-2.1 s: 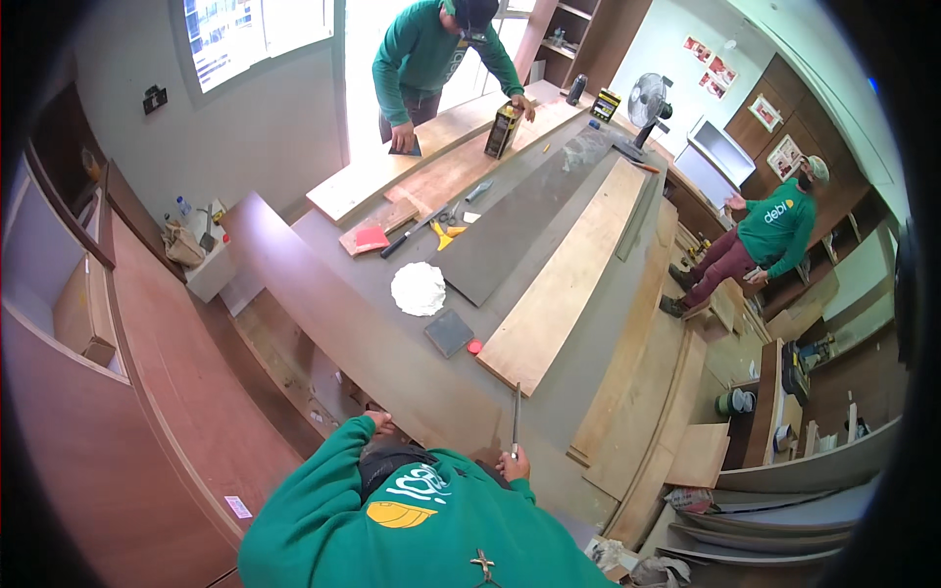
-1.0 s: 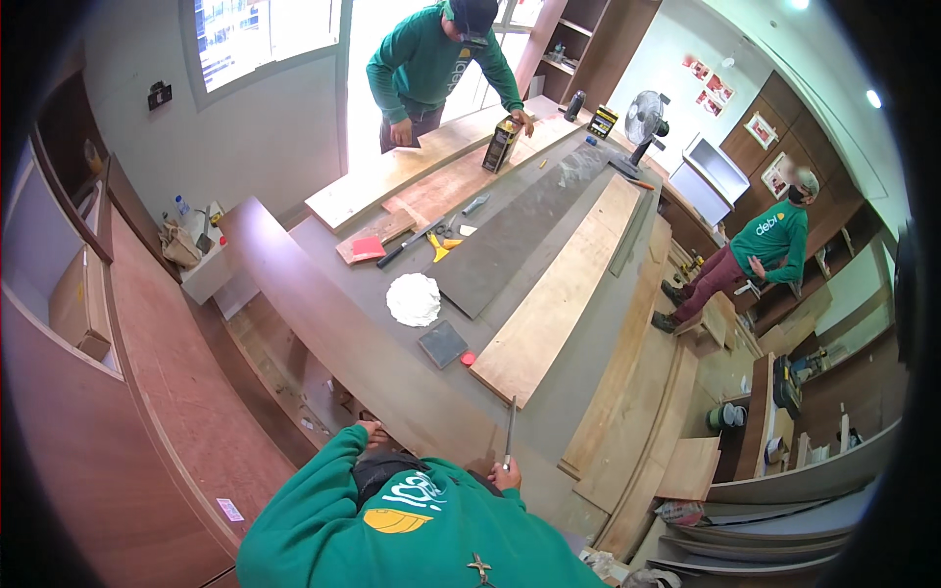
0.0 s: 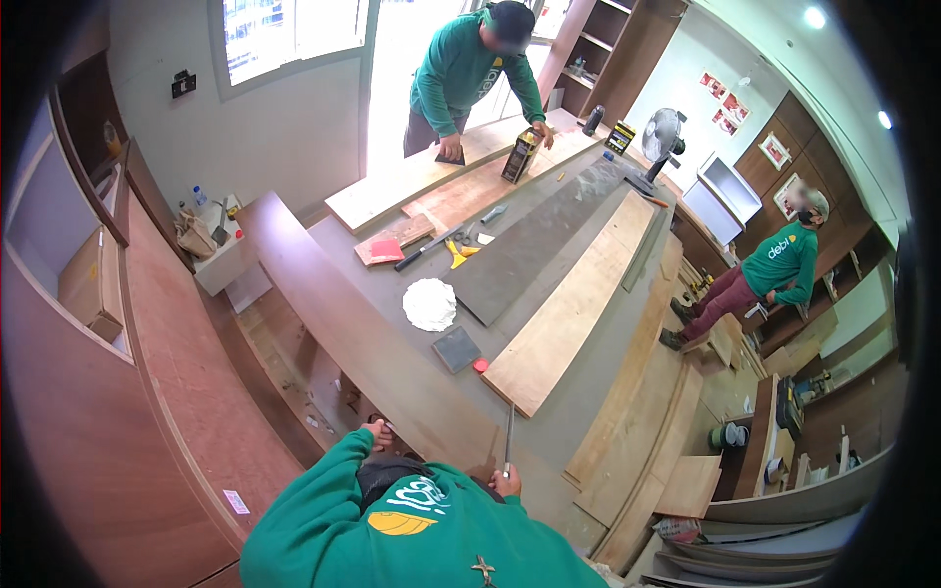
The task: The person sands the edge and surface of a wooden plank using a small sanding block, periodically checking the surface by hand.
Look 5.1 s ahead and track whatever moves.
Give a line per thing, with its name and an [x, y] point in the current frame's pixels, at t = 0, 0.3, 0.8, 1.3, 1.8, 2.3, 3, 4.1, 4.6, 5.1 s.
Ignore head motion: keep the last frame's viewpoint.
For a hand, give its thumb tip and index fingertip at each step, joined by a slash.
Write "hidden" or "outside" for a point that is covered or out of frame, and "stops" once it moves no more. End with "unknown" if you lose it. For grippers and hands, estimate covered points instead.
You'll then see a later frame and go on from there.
metal file with wooden handle: [509, 440] [506, 440] [507, 439] [438, 426] [410, 436] [406, 437] [423, 446] [439, 468] [498, 413] [497, 413]
left hand: [384, 420]/[391, 430] [384, 418]/[390, 427] [389, 422]/[393, 428] [368, 408]/[369, 412] [356, 394]/[365, 397] [353, 397]/[362, 396] [363, 407]/[369, 406] [381, 427]/[382, 424] [400, 437]/[404, 433] [417, 437]/[406, 436]
right hand: [497, 472]/[502, 464] [495, 472]/[501, 463] [496, 472]/[502, 463] [456, 460]/[456, 446] [423, 452]/[426, 445] [421, 450]/[427, 446] [438, 464]/[444, 461] [465, 484]/[471, 479] [510, 440]/[516, 433] [508, 441]/[514, 435]

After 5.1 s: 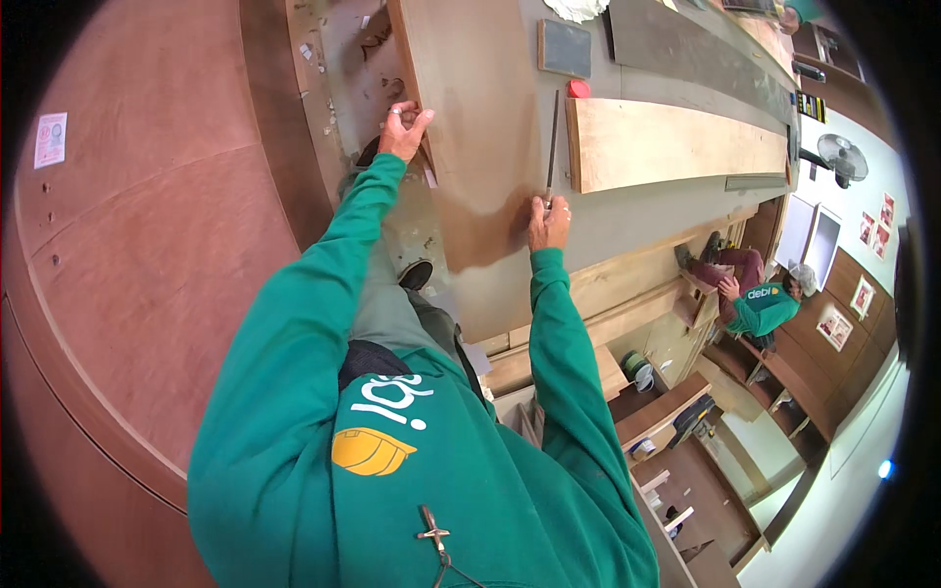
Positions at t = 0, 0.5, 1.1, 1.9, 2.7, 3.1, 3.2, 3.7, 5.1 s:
metal file with wooden handle: [551, 159] [436, 201] [441, 205] [449, 239] [457, 263] [458, 280] [448, 275] [456, 292] [465, 324]
thin brown strip of edge veneer: [428, 160] hidden hidden hidden hidden hidden hidden hidden [422, 277]
left hand: [433, 114]/[418, 106] [383, 82]/[396, 81] [395, 101]/[402, 96] [409, 131]/[414, 122] [412, 157]/[416, 147] [419, 173]/[422, 160] [415, 173]/[417, 160] [420, 194]/[423, 181] [428, 232]/[430, 219]
right hand: [537, 201]/[548, 201] [451, 244]/[466, 240] [447, 244]/[460, 239] [453, 279]/[465, 274] [459, 301]/[470, 297] [460, 314]/[471, 309] [457, 313]/[468, 308] [462, 328]/[472, 322] [470, 358]/[479, 355]

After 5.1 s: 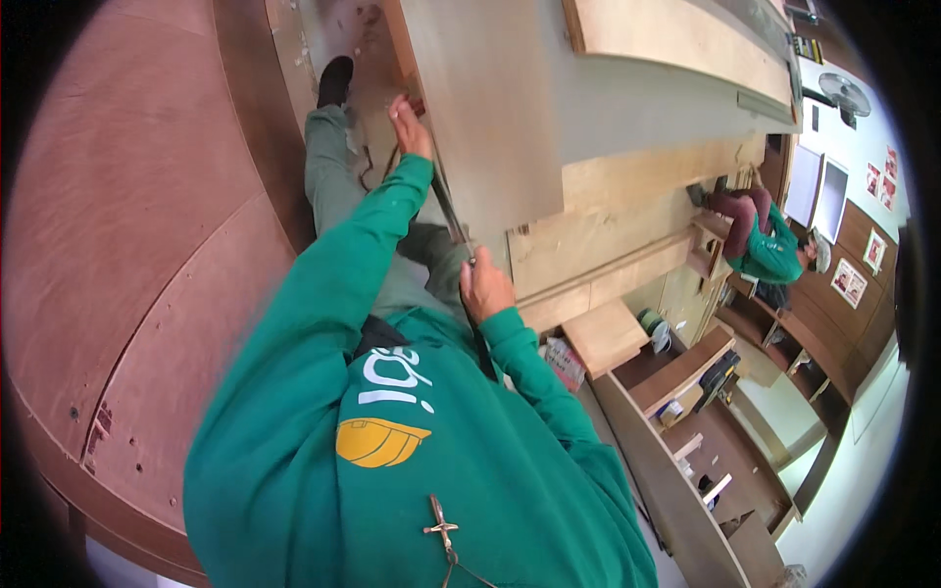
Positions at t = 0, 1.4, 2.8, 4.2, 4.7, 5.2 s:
metal file with wooden handle: [451, 216] [514, 294] [476, 211] [461, 215] [428, 22] [418, 38]
thin brown strip of edge veneer: [391, 159] [385, 157] [384, 136] [384, 136] hidden hidden
left hand: [397, 109]/[400, 101] [449, 163]/[426, 170] [442, 36]/[408, 38] [442, 41]/[417, 28] outside outside
right hand: [462, 264]/[474, 259] [506, 328]/[512, 328] [492, 252]/[504, 254] [477, 244]/[492, 247] [451, 54]/[471, 70] [437, 54]/[454, 66]

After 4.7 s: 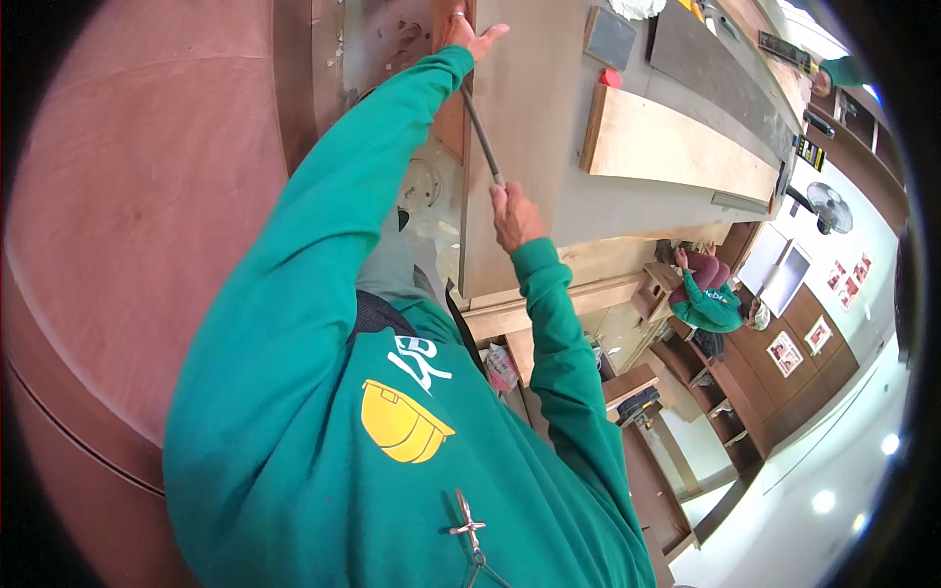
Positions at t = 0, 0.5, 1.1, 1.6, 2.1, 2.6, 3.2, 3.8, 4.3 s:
metal file with wooden handle: [485, 147] [469, 140] [476, 155] [468, 180] [465, 197] [463, 229] [464, 105] [486, 20] [477, 51]
left hand: [507, 30]/[455, 5] [512, 40]/[467, 7] [508, 41]/[465, 5] [507, 40]/[463, 7] [511, 42]/[466, 8] [504, 37]/[464, 9] outside outside outside
right hand: [494, 192]/[503, 201] [482, 177]/[490, 184] [487, 203]/[496, 208] [479, 225]/[489, 229] [476, 244]/[487, 249] [473, 271]/[484, 274] [477, 153]/[484, 165] [496, 60]/[503, 75] [490, 95]/[501, 105]

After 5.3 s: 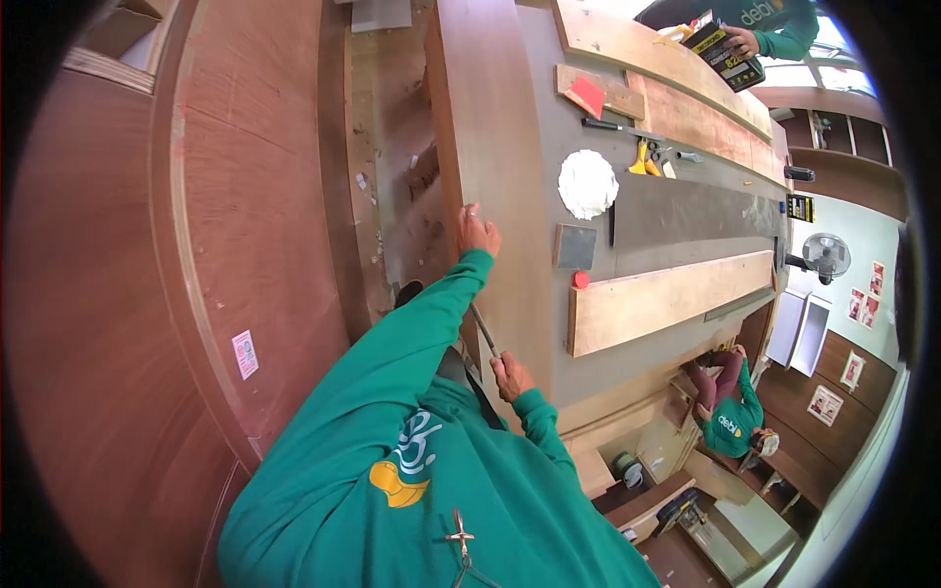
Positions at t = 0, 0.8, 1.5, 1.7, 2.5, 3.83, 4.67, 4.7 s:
metal file with wooden handle: [485, 332] [556, 205] [557, 176] [561, 195] stops
left hand: [488, 224]/[474, 204] [372, 159]/[370, 156] [429, 84]/[424, 79] [439, 67]/[425, 67] [444, 19]/[443, 25] [463, 81]/[464, 85] [464, 104]/[465, 110] [466, 104]/[467, 111]
right hand: [493, 362]/[501, 366] [546, 220]/[556, 224] [555, 211]/[571, 206] [538, 210]/[554, 208] [486, 178]/[499, 187] [401, 234]/[400, 240] [384, 242]/[385, 244] [386, 244]/[387, 246]

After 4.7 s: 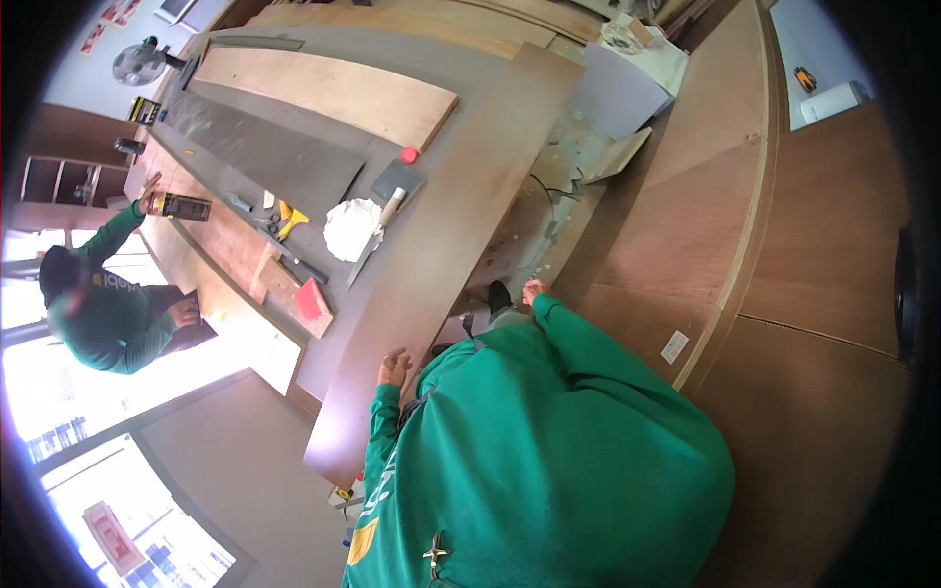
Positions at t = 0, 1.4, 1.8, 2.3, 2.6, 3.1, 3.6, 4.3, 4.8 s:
left hand: [400, 356]/[401, 349] [360, 392]/[362, 386] [368, 389]/[370, 383] [367, 388]/[369, 381] [372, 383]/[375, 378] [378, 378]/[381, 373] [378, 379]/[380, 375] [378, 384]/[379, 380] [384, 397]/[385, 395]
right hand: [519, 287]/[519, 284] [451, 281]/[456, 284] [448, 282]/[454, 290] [446, 284]/[451, 290] [450, 284]/[454, 288] [457, 281]/[457, 287] stops

